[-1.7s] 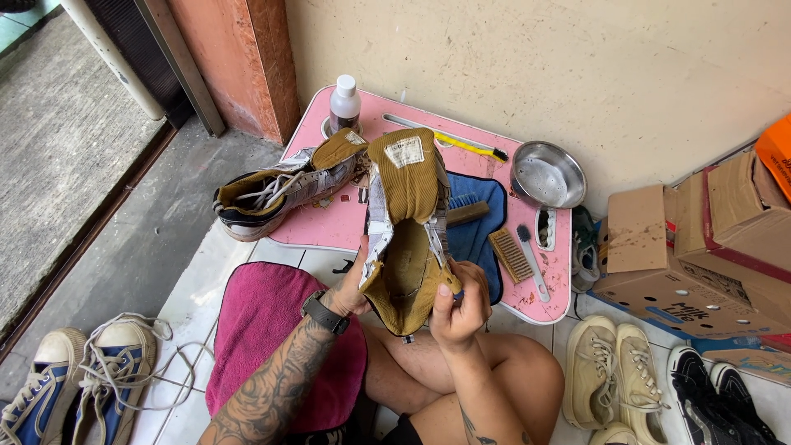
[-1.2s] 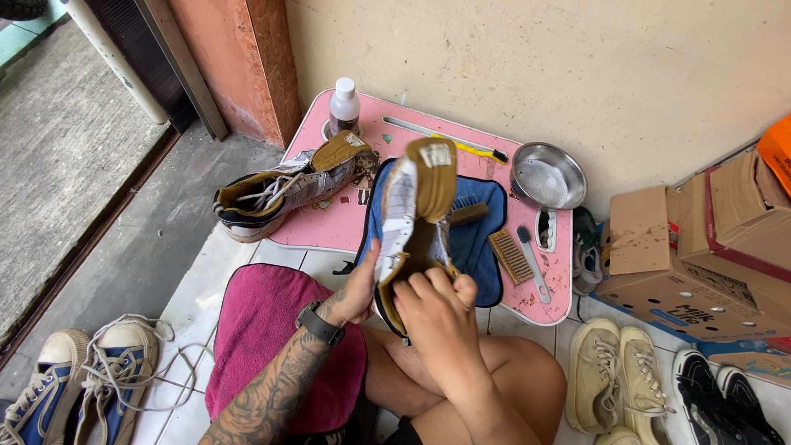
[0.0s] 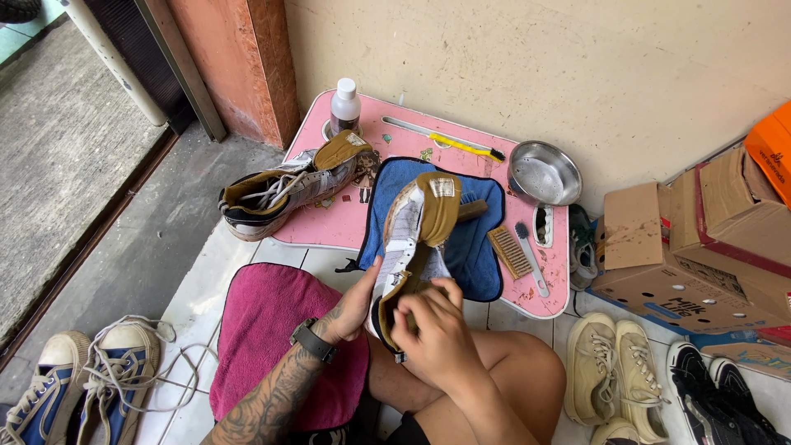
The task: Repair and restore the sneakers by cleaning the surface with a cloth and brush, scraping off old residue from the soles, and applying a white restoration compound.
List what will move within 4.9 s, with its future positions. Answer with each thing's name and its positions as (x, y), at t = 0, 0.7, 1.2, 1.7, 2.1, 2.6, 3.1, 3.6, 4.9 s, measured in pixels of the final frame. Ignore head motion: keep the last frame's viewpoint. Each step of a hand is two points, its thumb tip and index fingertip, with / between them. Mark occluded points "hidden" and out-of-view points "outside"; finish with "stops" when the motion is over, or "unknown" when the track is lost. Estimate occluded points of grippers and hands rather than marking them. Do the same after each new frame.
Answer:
white and tan unlaced sneaker: (412, 253) (447, 255) (454, 246) (467, 250) (489, 275) (459, 273) (461, 261) (475, 265) (514, 266)
left hand: (378, 257)/(408, 269) (410, 291)/(388, 206) (421, 285)/(396, 223) (433, 280)/(406, 230) (458, 301)/(432, 239) (448, 297)/(425, 247) (447, 294)/(419, 235) (455, 295)/(429, 234) (350, 225)/(374, 154)
right hand: (401, 310)/(403, 317) (435, 313)/(434, 316) (467, 315)/(456, 308) (528, 325)/(496, 312) (406, 305)/(459, 216) (423, 291)/(470, 230) (433, 284)/(495, 220) (425, 291)/(480, 208) (457, 289)/(475, 251)

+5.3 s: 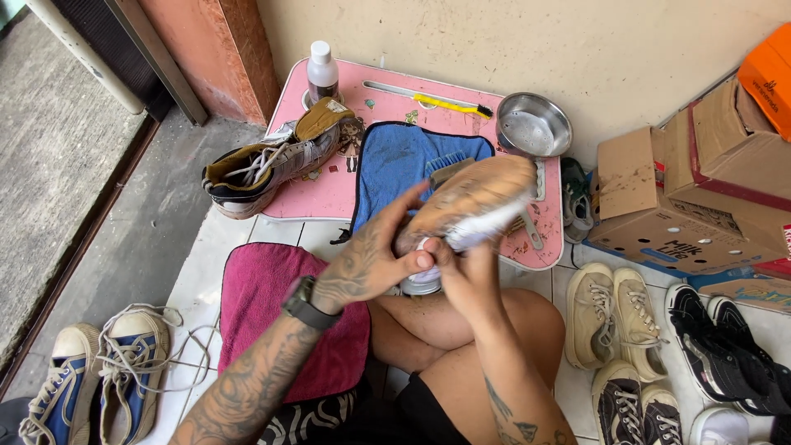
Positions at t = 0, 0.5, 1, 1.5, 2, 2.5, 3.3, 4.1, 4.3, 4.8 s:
white and tan unlaced sneaker: (467, 216) (404, 251) (407, 256) (415, 213) (395, 131) (399, 131) stops
small white-handled brush: (533, 231) (533, 231) (533, 231) (533, 231) (533, 231) (518, 200) (470, 156) (574, 217) (575, 231) (563, 193)
blue-bristled scrub brush: (449, 166) (449, 166) (449, 166) (449, 166) (449, 166) (449, 166) (449, 166) (536, 206) (541, 221) (545, 218)
left hand: (430, 265)/(419, 180) (382, 212)/(421, 240) (387, 214)/(424, 237) (386, 215)/(385, 196) (390, 150)/(389, 110) (412, 141)/(390, 134) (417, 133)/(400, 110) (421, 141)/(403, 109) stops
right hand: (427, 245)/(448, 208) (425, 277)/(433, 231) (427, 263)/(464, 249) (447, 230)/(441, 249) (446, 185)/(447, 188) (521, 219)/(525, 214) (436, 188)/(470, 180) (534, 228)/(558, 236) (535, 244)/(559, 228) (540, 205)/(552, 207)

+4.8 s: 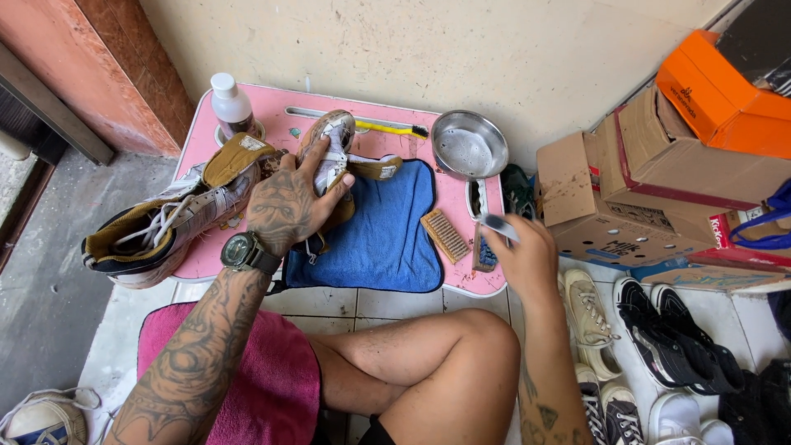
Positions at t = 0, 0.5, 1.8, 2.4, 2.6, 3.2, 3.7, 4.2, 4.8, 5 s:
white and tan unlaced sneaker: (329, 168) (324, 168) (328, 171) (329, 170) (330, 172) (327, 169) (332, 173) (347, 175) (346, 171) (344, 169)
small white-handled brush: (501, 227) (469, 209) (581, 215) (438, 244) (447, 248) (497, 215) (520, 174) (483, 163) (470, 160) (478, 168)
blue-bristled scrub brush: (486, 250) (486, 250) (486, 250) (486, 250) (491, 239) (497, 205) stops
tan wooden brush: (445, 235) (445, 235) (445, 235) (436, 224) (448, 233) (478, 218) stops
left hand: (349, 178)/(327, 141) (342, 170)/(320, 137) (348, 177)/(324, 141) (349, 178)/(325, 141) (347, 178)/(324, 142) (345, 176)/(322, 140) (346, 175)/(329, 144) (356, 177)/(346, 144) stops
right hand: (483, 230)/(495, 230) (481, 220)/(485, 211) (561, 209)/(562, 231) (433, 250)/(454, 230) (437, 258)/(462, 249) (466, 232)/(510, 210) (522, 182)/(521, 187) (502, 173)/(497, 170) (484, 167)/(477, 169) (479, 169)/(482, 166)

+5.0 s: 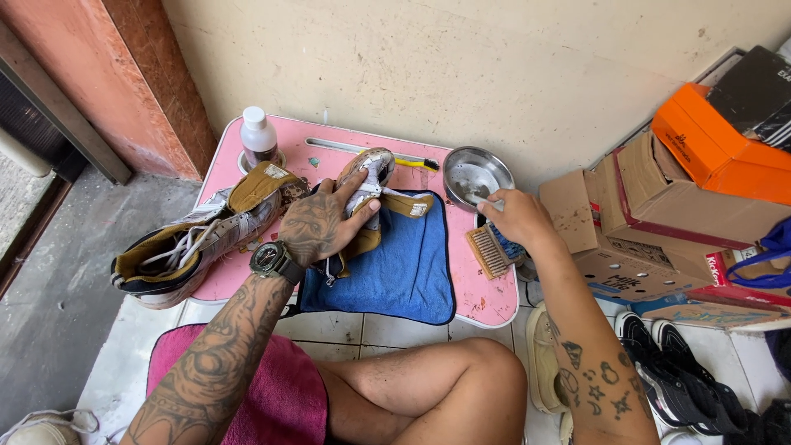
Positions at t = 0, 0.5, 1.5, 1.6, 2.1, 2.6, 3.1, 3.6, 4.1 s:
small white-handled brush: (489, 201) (512, 172) (369, 252) (376, 239) (346, 268) (362, 250) (378, 232) (347, 269) (385, 241)
left hand: (375, 202)/(364, 174) (375, 202)/(365, 174) (383, 209)/(375, 178) (382, 209)/(376, 180) stops
right hand: (490, 202)/(491, 199) (528, 185)/(523, 177) (366, 269)/(361, 257) (382, 256)/(375, 241) (358, 276)/(352, 268) (365, 262)/(362, 259) (377, 245)/(377, 244) (359, 282)/(351, 270) (390, 262)/(387, 243)

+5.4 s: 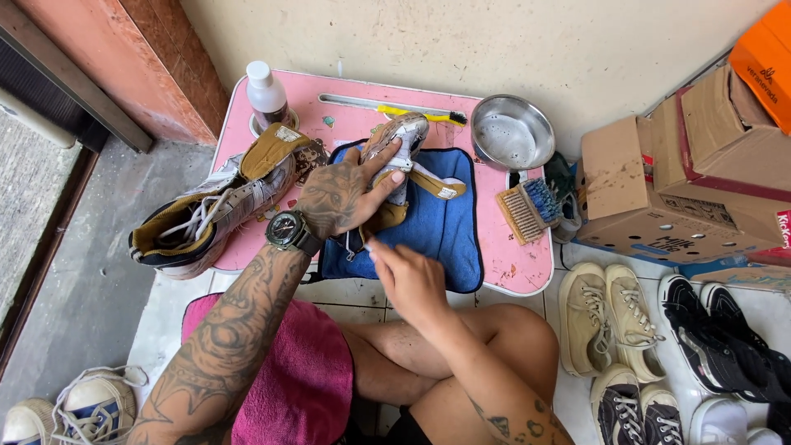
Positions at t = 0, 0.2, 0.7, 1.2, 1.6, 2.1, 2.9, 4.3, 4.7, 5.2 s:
small white-handled brush: (370, 245) (369, 246) (367, 250) (400, 209) (436, 208) (427, 212) (519, 145) (518, 125) (506, 138) (450, 180)
right hand: (378, 253)/(369, 237) (385, 235)/(378, 230) (381, 262)/(365, 247) (409, 235)/(402, 211) (439, 235)/(437, 211) (445, 227)/(439, 206) (527, 143)/(533, 146) (533, 139)/(536, 135) (519, 162)/(517, 154) (375, 242)/(385, 247)

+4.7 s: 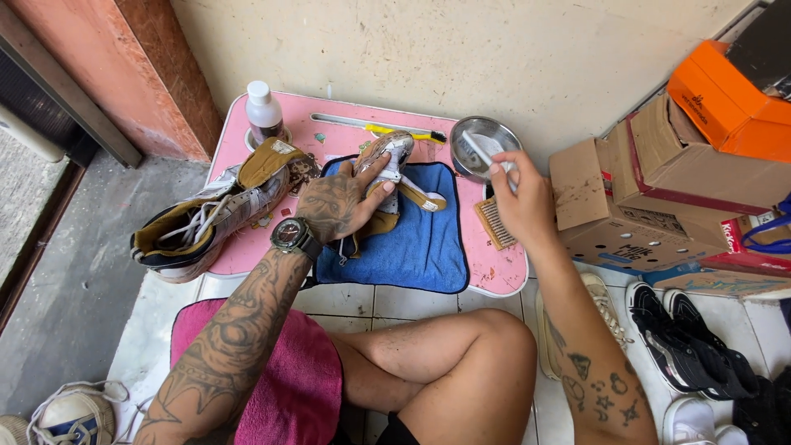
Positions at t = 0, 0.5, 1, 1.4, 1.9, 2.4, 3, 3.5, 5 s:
small white-handled brush: (482, 152) (434, 190) (393, 223) (420, 217) (448, 226) (443, 239) (439, 246) (431, 246) (431, 244)
left hand: (389, 185)/(385, 154) (389, 185)/(388, 155) (388, 184)/(386, 159) (388, 182)/(390, 160) (422, 244)/(425, 209) (436, 239)/(436, 206) (406, 232)/(403, 243) (390, 230)/(396, 240) (331, 212)/(334, 236)
right hand: (494, 172)/(492, 166) (365, 247)/(374, 253) (388, 238)/(401, 245) (430, 230)/(427, 243) (469, 241)/(442, 253) (466, 255)/(441, 266) (461, 259)/(438, 271) (452, 259)/(431, 271) (450, 258)/(431, 271)

